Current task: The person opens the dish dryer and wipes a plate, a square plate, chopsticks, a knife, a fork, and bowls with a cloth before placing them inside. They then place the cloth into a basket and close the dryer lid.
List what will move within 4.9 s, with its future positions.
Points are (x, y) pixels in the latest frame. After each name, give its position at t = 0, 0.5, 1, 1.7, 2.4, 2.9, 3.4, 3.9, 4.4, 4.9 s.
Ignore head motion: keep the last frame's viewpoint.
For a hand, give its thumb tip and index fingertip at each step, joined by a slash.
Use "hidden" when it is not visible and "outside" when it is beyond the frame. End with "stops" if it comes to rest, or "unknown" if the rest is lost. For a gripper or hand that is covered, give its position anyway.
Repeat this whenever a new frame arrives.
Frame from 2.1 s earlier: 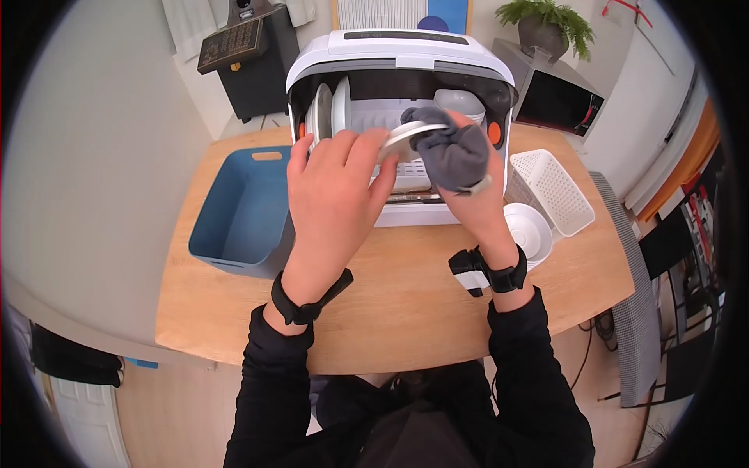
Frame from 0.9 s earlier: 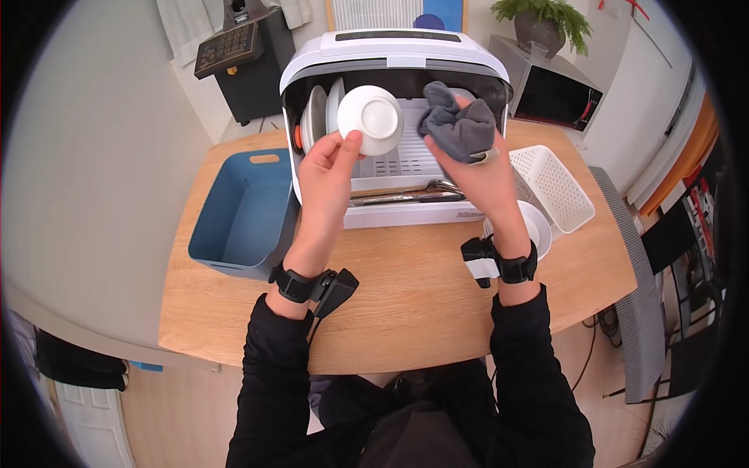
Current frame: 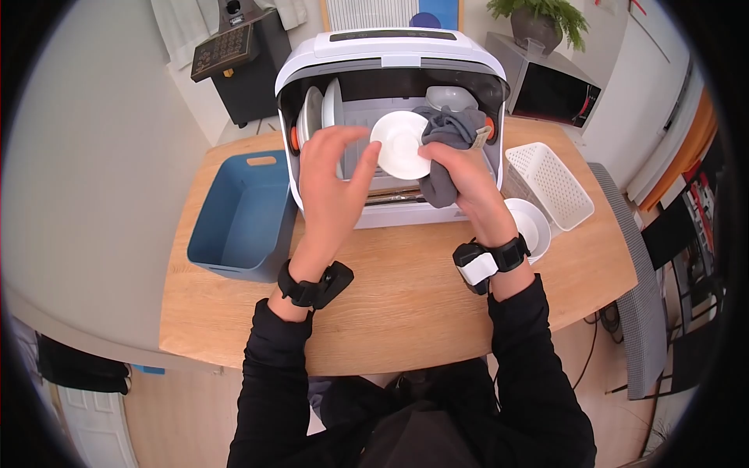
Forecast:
gray cloth: (451, 138) (446, 126) (391, 192) (461, 134) (467, 132) (465, 133) (538, 153) (549, 183) stops
small white saucer: (401, 145) (361, 158) (375, 157) (354, 156) (342, 156) (347, 161) (346, 151) stops
small white saucer: (523, 230) (523, 230) (523, 230) (523, 230) (523, 230) (523, 230) (523, 230) (513, 229) (511, 227) (506, 222)
left hand: (380, 152)/(375, 142) (337, 137)/(349, 138) (355, 144)/(361, 155) (360, 129)/(358, 129) (347, 136)/(346, 134) (361, 127)/(358, 126) (501, 212)/(490, 204) (508, 229)/(497, 202) (506, 229)/(494, 203) (504, 218)/(495, 203)
right hand: (419, 150)/(417, 140) (424, 128)/(430, 113) (399, 208)/(394, 177) (457, 153)/(466, 135) (463, 149)/(468, 135) (463, 151)/(467, 130) (538, 171)/(540, 151) (547, 202)/(553, 185) (547, 204)/(557, 190) (545, 202)/(553, 194)

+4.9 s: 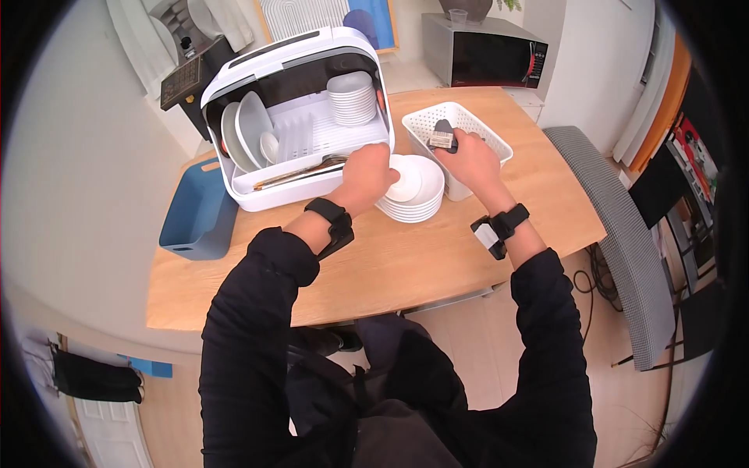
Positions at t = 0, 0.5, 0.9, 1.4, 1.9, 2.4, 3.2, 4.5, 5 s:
gray cloth: (444, 137) (406, 99) (303, 159) (296, 118) (300, 118) (303, 114) (293, 124) (288, 123) (268, 141)
small white saucer: (401, 179) (360, 146) (288, 159) (272, 119) (277, 120) (281, 122) (274, 125) (260, 112) (248, 118)
left hand: (393, 174)/(383, 162) (349, 142)/(341, 135) (291, 166)/(284, 157) (264, 137)/(261, 126) (267, 138)/(265, 122) (269, 139)/(264, 123) (263, 139)/(260, 125) (248, 124)/(259, 122) (247, 140)/(242, 131)
right hand: (438, 152)/(454, 144) (395, 107)/(401, 94) (313, 181)/(282, 129) (281, 133)/(288, 107) (286, 134)/(287, 107) (290, 135)/(292, 104) (288, 135)/(287, 107) (294, 143)/(275, 99) (270, 155)/(247, 102)

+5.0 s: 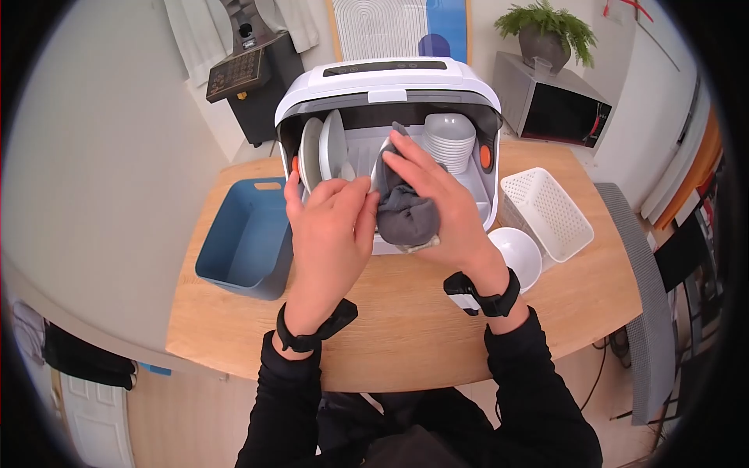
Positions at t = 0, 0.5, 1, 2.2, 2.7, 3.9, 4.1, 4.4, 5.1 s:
gray cloth: (406, 208) (423, 207) (425, 208) (454, 197) (454, 199) (458, 198) (458, 197) (462, 198) (515, 187)
small white saucer: (379, 167) (387, 171) (396, 165) (367, 145) hidden hidden hidden (350, 155) (350, 155)
left hand: (370, 196)/(367, 183) (377, 209)/(379, 197) (390, 207)/(389, 196) (355, 128)/(356, 126) (358, 134)/(359, 131) (349, 142)/(352, 140) (358, 140)/(359, 140) (439, 197)/(424, 199) (480, 244)/(466, 253)
right hand: (396, 221)/(390, 149) (421, 167)/(403, 169) (415, 181)/(413, 162) (444, 197)/(446, 177) (445, 198)/(446, 179) (447, 199)/(449, 180) (446, 199)/(448, 180) (449, 198)/(448, 183) (498, 186)/(508, 160)

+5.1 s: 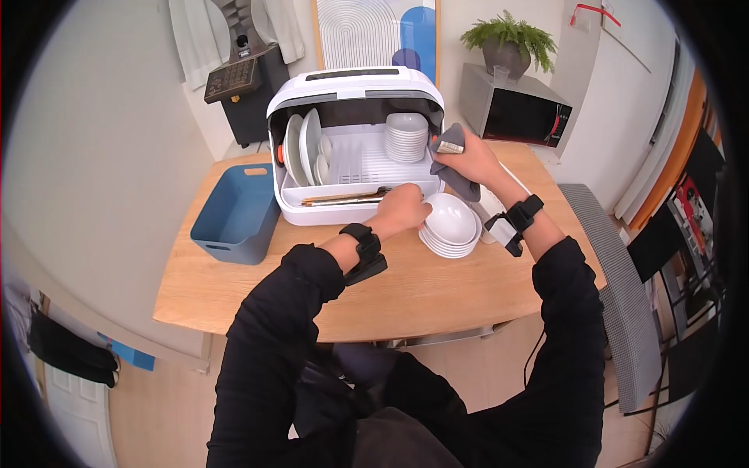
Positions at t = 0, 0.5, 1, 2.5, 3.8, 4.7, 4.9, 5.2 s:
gray cloth: (453, 159) (401, 132) (359, 180) (407, 148) (374, 160) (401, 137) (353, 152) (353, 168)
white bowl with tab handle: (449, 219) (362, 181) (342, 201) (370, 152) (342, 165) (341, 155) (344, 153) (350, 153)
left hand: (428, 207)/(416, 216) (349, 163)/(345, 157) (329, 175)/(329, 163) (341, 173)/(332, 140) (312, 160)/(316, 148) (318, 162)/(313, 146) (324, 167)/(321, 143) (327, 174)/(322, 150)
right hand: (437, 157)/(447, 140) (387, 131)/(398, 104) (354, 186)/(355, 162) (374, 144)/(389, 130) (361, 143)/(360, 141) (399, 133)/(407, 120) (358, 162)/(362, 136) (352, 185)/(347, 163)

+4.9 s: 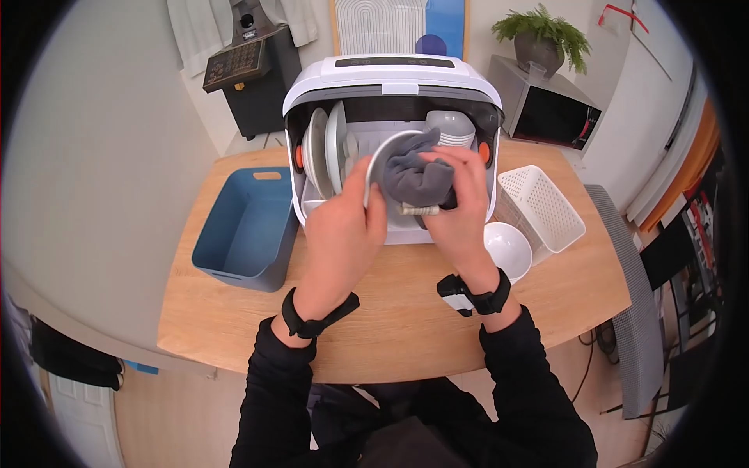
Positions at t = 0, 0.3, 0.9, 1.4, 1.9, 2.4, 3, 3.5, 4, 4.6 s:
gray cloth: (415, 175) (411, 194) (406, 215) (493, 155) (510, 150) (514, 150) (514, 152) (516, 153) (522, 152) (532, 159)
white bowl with tab handle: (400, 173) (407, 174) (393, 186) (398, 160) (421, 170) (415, 174) stops
left hand: (373, 192)/(370, 159) (377, 201)/(370, 168) (365, 196)/(360, 174) (368, 154)/(366, 137) (398, 159)/(401, 149) (397, 163)/(402, 155) (395, 163)/(393, 152) (405, 159)/(413, 144) (389, 178)/(390, 168) (484, 252)/(460, 241)
right hand: (420, 188)/(432, 155) (409, 216)/(403, 187) (402, 231)/(403, 207) (486, 158)/(496, 143) (504, 153)/(511, 139) (507, 154)/(514, 137) (508, 152)/(513, 140) (510, 152)/(515, 140) (517, 151)/(523, 142) (528, 158)/(536, 145)

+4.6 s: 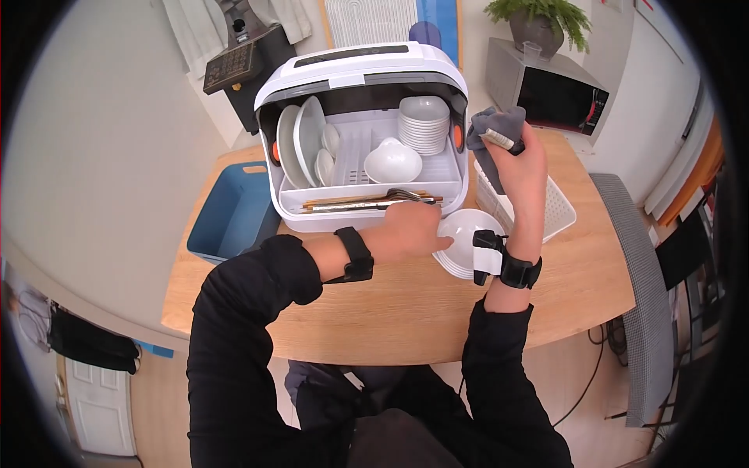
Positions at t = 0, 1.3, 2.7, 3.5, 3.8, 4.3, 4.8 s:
gray cloth: (495, 138) (341, 172) (358, 167) (353, 191) (396, 149) (387, 154) (349, 183)
white bowl with tab handle: (467, 238) (305, 172) (291, 202) (324, 185) (318, 154) (330, 153) (314, 173)
left hand: (448, 240)/(425, 227) (312, 174)/(304, 161) (318, 187)/(311, 167) (331, 198)/(331, 183) (310, 175)/(305, 159) (325, 180)/(315, 159) (323, 185)/(316, 167)
right hand: (488, 137)/(500, 122) (335, 191)/(336, 154) (340, 192)/(346, 139) (361, 183)/(337, 164) (365, 157)/(377, 129) (368, 158)/(376, 124) (352, 175)/(340, 146)

